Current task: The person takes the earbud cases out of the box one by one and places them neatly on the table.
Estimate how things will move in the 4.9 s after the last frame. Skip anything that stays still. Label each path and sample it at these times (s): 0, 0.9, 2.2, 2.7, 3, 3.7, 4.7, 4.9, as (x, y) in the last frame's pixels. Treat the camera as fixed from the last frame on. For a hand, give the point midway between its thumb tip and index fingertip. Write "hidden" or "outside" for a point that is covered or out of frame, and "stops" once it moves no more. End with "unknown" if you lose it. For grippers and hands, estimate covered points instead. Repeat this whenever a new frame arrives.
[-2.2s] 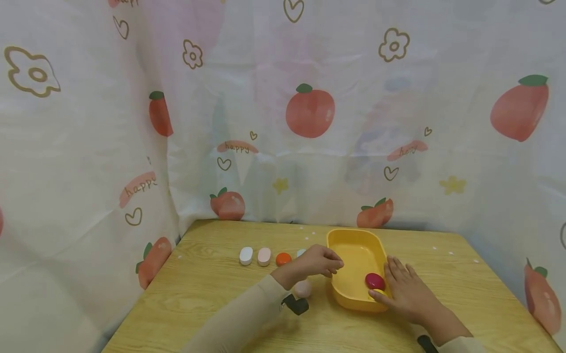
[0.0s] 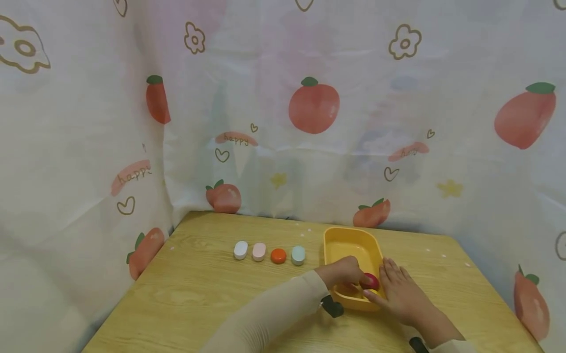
magenta round earbud case: (371, 281) (371, 282) (366, 268) (356, 264) (352, 263) (341, 260) (311, 263) (307, 263)
left hand: (376, 282) (377, 278) (377, 266) (367, 262) (363, 261) (352, 257) (322, 260) (318, 260)

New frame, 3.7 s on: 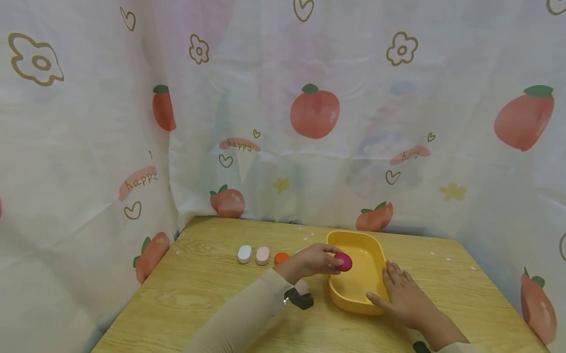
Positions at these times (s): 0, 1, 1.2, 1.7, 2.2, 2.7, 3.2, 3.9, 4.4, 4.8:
magenta round earbud case: (343, 262) (314, 265) (310, 265) (296, 268) (285, 274) (279, 279) (278, 282) stops
left hand: (354, 259) (325, 263) (321, 263) (307, 266) (295, 272) (290, 276) (290, 279) stops

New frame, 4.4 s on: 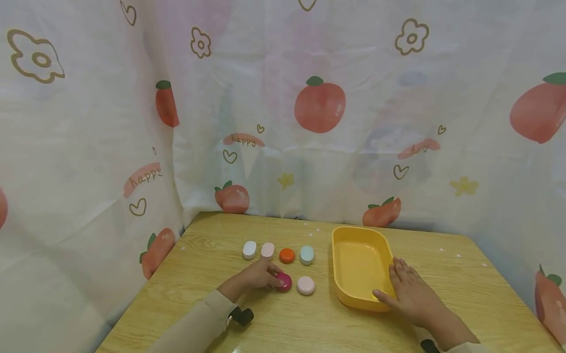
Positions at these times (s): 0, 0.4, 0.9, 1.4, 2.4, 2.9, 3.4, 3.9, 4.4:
left hand: (294, 278) (293, 279) (291, 277) (295, 264) (336, 251) (353, 252) (361, 259) (374, 267) (382, 273)

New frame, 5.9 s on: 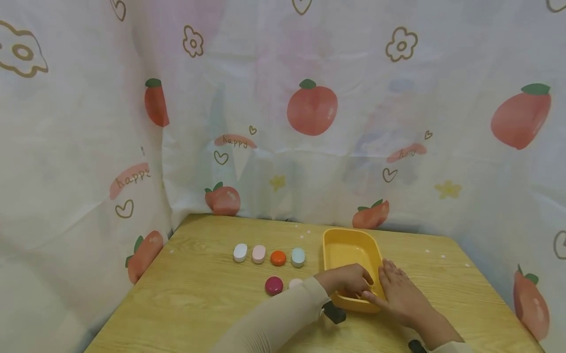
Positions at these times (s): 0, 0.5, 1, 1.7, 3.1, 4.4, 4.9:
yellow round earbud case: hidden hidden (372, 289) (369, 280) (351, 271) (316, 265) (300, 267)
left hand: (381, 289) (380, 291) (378, 286) (378, 281) (361, 269) (328, 264) (311, 267)

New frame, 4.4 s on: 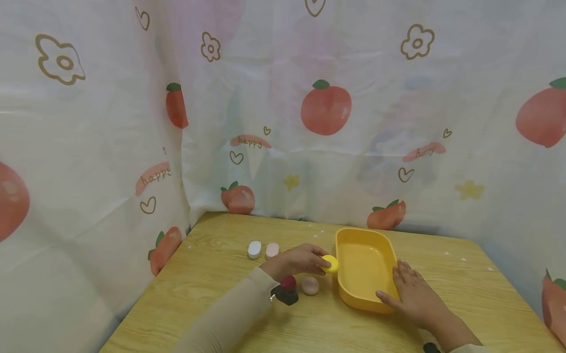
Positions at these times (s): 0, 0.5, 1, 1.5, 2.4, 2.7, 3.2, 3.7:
yellow round earbud case: (329, 264) (313, 265) (291, 264) (278, 265) (270, 272) (269, 274) (266, 277) hidden
left hand: (341, 263) (324, 266) (303, 264) (291, 264) (282, 269) (281, 270) (279, 273) unknown

